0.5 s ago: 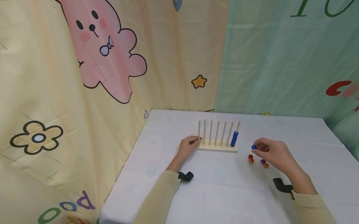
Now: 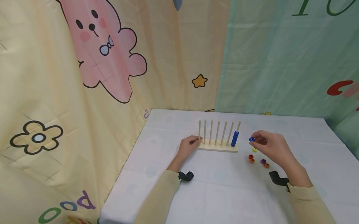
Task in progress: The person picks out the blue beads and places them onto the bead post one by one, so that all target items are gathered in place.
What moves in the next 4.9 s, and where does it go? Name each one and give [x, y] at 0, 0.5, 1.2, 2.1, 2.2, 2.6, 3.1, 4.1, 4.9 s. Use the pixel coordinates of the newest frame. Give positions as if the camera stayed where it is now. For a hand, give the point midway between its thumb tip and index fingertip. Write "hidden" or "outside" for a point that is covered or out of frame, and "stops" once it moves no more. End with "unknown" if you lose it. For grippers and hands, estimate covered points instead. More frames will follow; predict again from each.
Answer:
blue bead: [252, 139] [250, 134] [248, 129] [244, 123] [244, 122] [243, 121] [241, 121] stops
right hand: [251, 143] [249, 137] [247, 132] [243, 125] [243, 124] [242, 123] [240, 123] stops

